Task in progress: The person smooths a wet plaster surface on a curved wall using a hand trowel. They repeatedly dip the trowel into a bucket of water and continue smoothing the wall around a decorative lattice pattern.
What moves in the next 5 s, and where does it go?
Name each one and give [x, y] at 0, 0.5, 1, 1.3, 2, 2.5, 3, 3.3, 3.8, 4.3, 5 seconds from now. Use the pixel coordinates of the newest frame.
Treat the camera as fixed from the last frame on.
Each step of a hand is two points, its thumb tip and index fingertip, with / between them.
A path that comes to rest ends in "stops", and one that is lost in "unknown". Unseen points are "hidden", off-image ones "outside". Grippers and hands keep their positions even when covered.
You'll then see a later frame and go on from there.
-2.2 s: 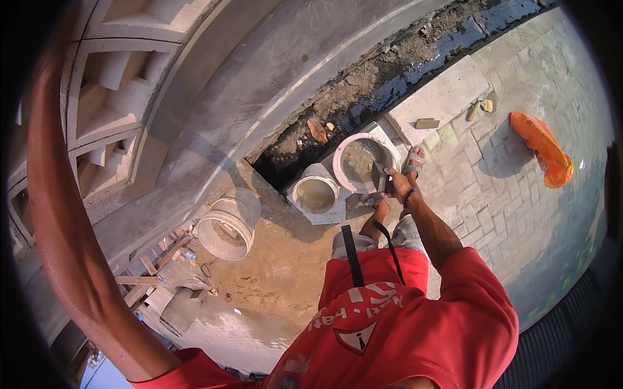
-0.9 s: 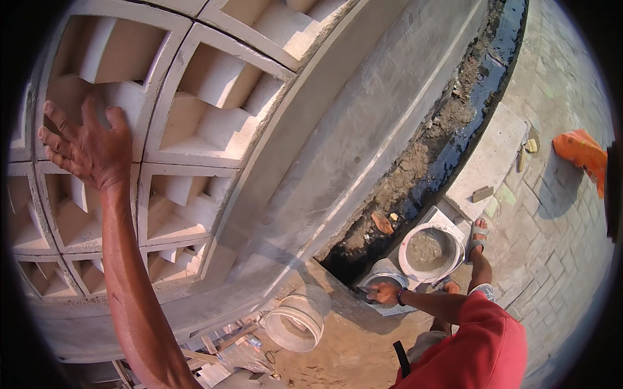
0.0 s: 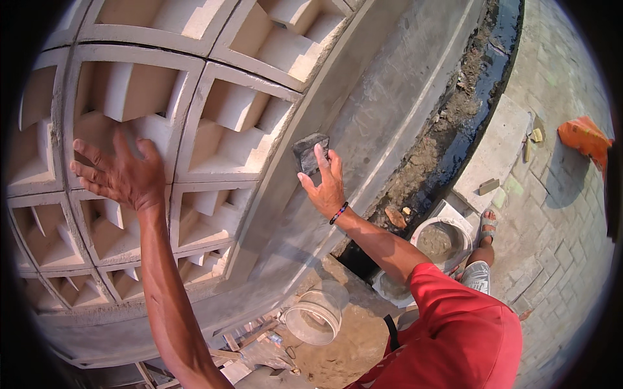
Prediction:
small dark rectangular hand trowel: [311, 153] [323, 145] [348, 99] [337, 82] [326, 110] [334, 102] [396, 15] outside outside outside outside
left hand: [138, 137]/[120, 122] [136, 136]/[119, 122] [134, 139]/[114, 125] [135, 139]/[116, 125] [134, 143]/[116, 130] [134, 142]/[115, 125] [131, 154]/[113, 145] [132, 156]/[114, 147] [136, 156]/[114, 158] [135, 157]/[112, 157] [130, 162]/[110, 164]
right hand: [306, 164]/[324, 134] [311, 159]/[335, 130] [329, 117]/[356, 93] [322, 101]/[346, 70] [316, 127]/[337, 98] [328, 109]/[350, 79] [385, 24]/[404, 11] outside outside outside outside

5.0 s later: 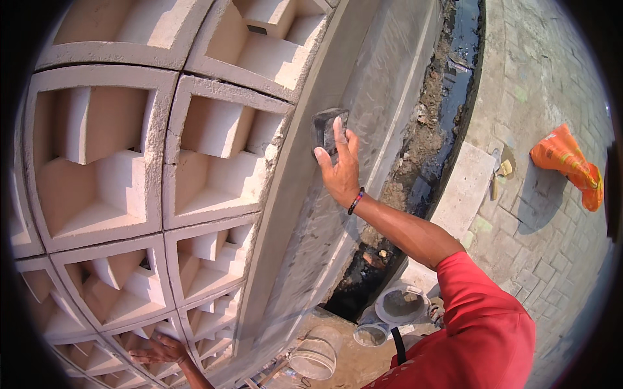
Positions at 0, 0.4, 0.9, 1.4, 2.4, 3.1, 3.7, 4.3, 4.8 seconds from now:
small dark rectangular hand trowel: [329, 129] [356, 53] [366, 24] [314, 151] [352, 71] [367, 15] [435, 259] [524, 273] [525, 286]
left hand: [158, 337]/[142, 333] [158, 335]/[144, 331] [159, 334]/[144, 331] [159, 335]/[142, 331] [156, 334]/[139, 329] [160, 340]/[139, 332] [152, 328]/[139, 323] [424, 357]/[419, 349] [453, 378]/[452, 375]
right hand: [326, 127]/[345, 97] [349, 66]/[371, 47] [360, 25]/[380, 12] [304, 166]/[326, 135] [339, 85]/[362, 60] [357, 21]/[378, 6] [435, 269]/[441, 252] [525, 279]/[530, 264] [525, 292]/[530, 274]

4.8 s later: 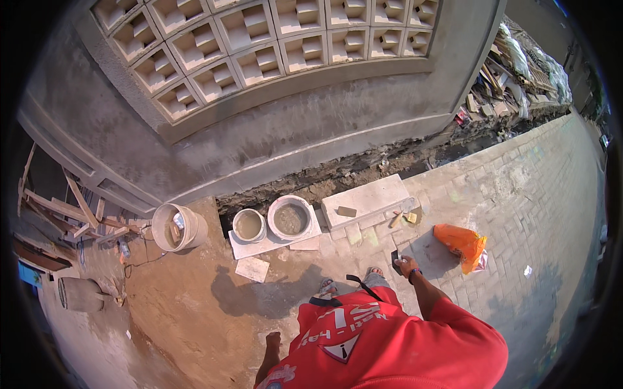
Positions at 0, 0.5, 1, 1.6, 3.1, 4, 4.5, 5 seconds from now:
small dark rectangular hand trowel: [396, 261] [445, 279] [457, 282] [450, 270] [453, 272] [402, 217] [319, 214] [303, 213]
left hand: [281, 337]/[281, 335] [345, 289]/[341, 283] [382, 301]/[383, 296] [375, 306]/[378, 303] [382, 301]/[383, 299] [338, 262]/[338, 253] [350, 331]/[344, 330] [369, 328]/[367, 329]
right hand: [396, 262]/[403, 257] [444, 274]/[443, 274] [456, 275]/[455, 278] [450, 267]/[449, 266] [454, 267]/[453, 270] [401, 215]/[399, 216] [318, 208]/[320, 212] [300, 209]/[302, 211]

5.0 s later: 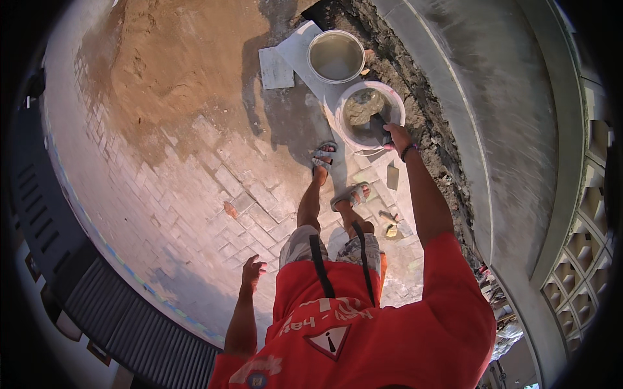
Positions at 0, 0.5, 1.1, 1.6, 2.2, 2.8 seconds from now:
small dark rectangular hand trowel: [380, 128] [359, 124] [354, 120] [362, 127] [424, 199] [436, 243]
left hand: [260, 263]/[259, 255] [253, 283]/[251, 277] [251, 281]/[249, 275] [247, 271]/[245, 264] [347, 130]/[359, 113] unknown
right hand: [385, 125]/[383, 124] [363, 121]/[359, 116] [359, 119]/[356, 114] [368, 116]/[368, 123] [431, 202]/[423, 204] [437, 252]/[436, 239]

